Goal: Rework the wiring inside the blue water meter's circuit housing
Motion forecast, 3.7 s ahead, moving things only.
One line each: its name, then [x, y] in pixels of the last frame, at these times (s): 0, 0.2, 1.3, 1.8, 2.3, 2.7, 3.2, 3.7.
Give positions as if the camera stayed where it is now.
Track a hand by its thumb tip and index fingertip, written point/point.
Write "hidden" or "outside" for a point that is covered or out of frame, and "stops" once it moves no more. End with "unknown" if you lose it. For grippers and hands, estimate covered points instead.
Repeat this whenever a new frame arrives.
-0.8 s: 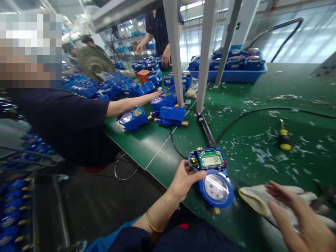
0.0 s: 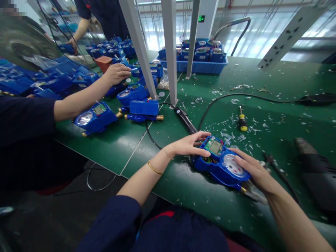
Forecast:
blue water meter: [222, 164] [222, 165] [215, 170] [214, 171] [209, 167] [211, 171] [235, 168] [222, 158]
blue circuit module with LCD: [214, 146] [212, 149] [204, 168] [200, 176] [195, 171] [194, 171] [221, 148] [217, 130]
left hand: [211, 158]/[215, 137] [210, 163]/[221, 142] [196, 175]/[209, 155] [184, 177]/[204, 166] [184, 175]/[194, 159] [183, 173]/[194, 158] [221, 166]/[213, 127] [216, 137]/[223, 122]
right hand: [233, 157]/[223, 151] [232, 160]/[222, 152] [215, 181]/[222, 152] [214, 185]/[226, 161] [218, 169]/[208, 164] [215, 165]/[214, 168] [238, 163]/[235, 140] [225, 164]/[226, 148]

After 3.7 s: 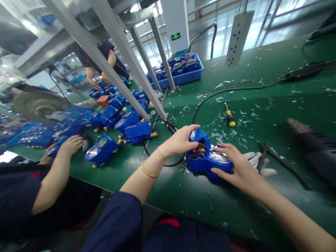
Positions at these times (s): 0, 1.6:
left hand: [199, 143]/[202, 127] [195, 130]/[188, 134]
right hand: [213, 167]/[212, 150] [262, 148]/[258, 138]

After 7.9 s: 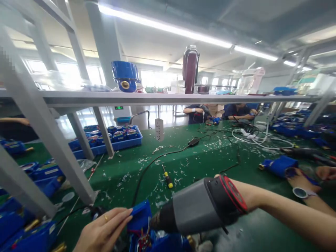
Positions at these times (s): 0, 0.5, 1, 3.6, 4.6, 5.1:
blue water meter: [160, 245] outside outside outside outside outside
blue circuit module with LCD: [140, 216] [141, 219] [142, 221] [138, 228] [130, 238] [131, 234]
gray and red heat gun: [197, 206] [230, 199] [210, 214] stops
left hand: [128, 223]/[135, 215] [131, 221]/[134, 217] [135, 229]/[134, 227] [129, 222]/[125, 229] [124, 227]/[110, 249] [127, 222]/[110, 243]
right hand: [219, 219]/[213, 208] [240, 200]/[235, 196] [165, 226]/[176, 224] outside outside unknown

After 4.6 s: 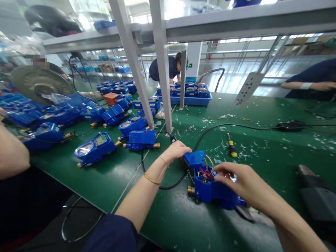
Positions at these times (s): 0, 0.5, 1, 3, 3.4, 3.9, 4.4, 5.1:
blue circuit module with LCD: [194, 159] [197, 157] [195, 157] [206, 150] stops
left hand: [192, 150]/[184, 156] [197, 149]/[184, 153] [194, 149]/[182, 152] [207, 171]/[207, 173] [208, 171]/[206, 174] [199, 162]/[199, 166] [205, 162]/[202, 166] [204, 158]/[203, 162]

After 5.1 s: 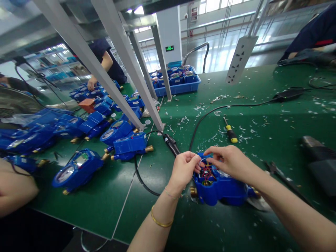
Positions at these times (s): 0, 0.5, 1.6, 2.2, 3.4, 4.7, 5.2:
left hand: [202, 156]/[202, 161] [203, 161]/[207, 161] [205, 162]/[206, 163] [204, 158]/[207, 161] [211, 149]/[210, 155] [208, 154]/[210, 157] [204, 151]/[207, 156]
right hand: [208, 158]/[205, 157] [211, 157]/[210, 161] [218, 158]/[221, 163] [216, 165]/[219, 168] [216, 165]/[218, 170] [213, 155]/[211, 157] [210, 152]/[212, 156]

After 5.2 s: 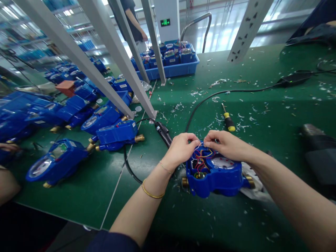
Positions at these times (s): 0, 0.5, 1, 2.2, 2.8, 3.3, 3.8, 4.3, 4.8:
left hand: [198, 143]/[201, 147] [199, 150]/[201, 152] [203, 149]/[203, 153] [199, 142]/[199, 147] [199, 142]/[200, 146] [187, 136]/[189, 143] [174, 139]/[173, 147] [201, 148]/[201, 147] [184, 126]/[185, 139]
right hand: [205, 144]/[206, 147] [206, 144]/[209, 148] [208, 148]/[211, 152] [205, 144]/[208, 148] stops

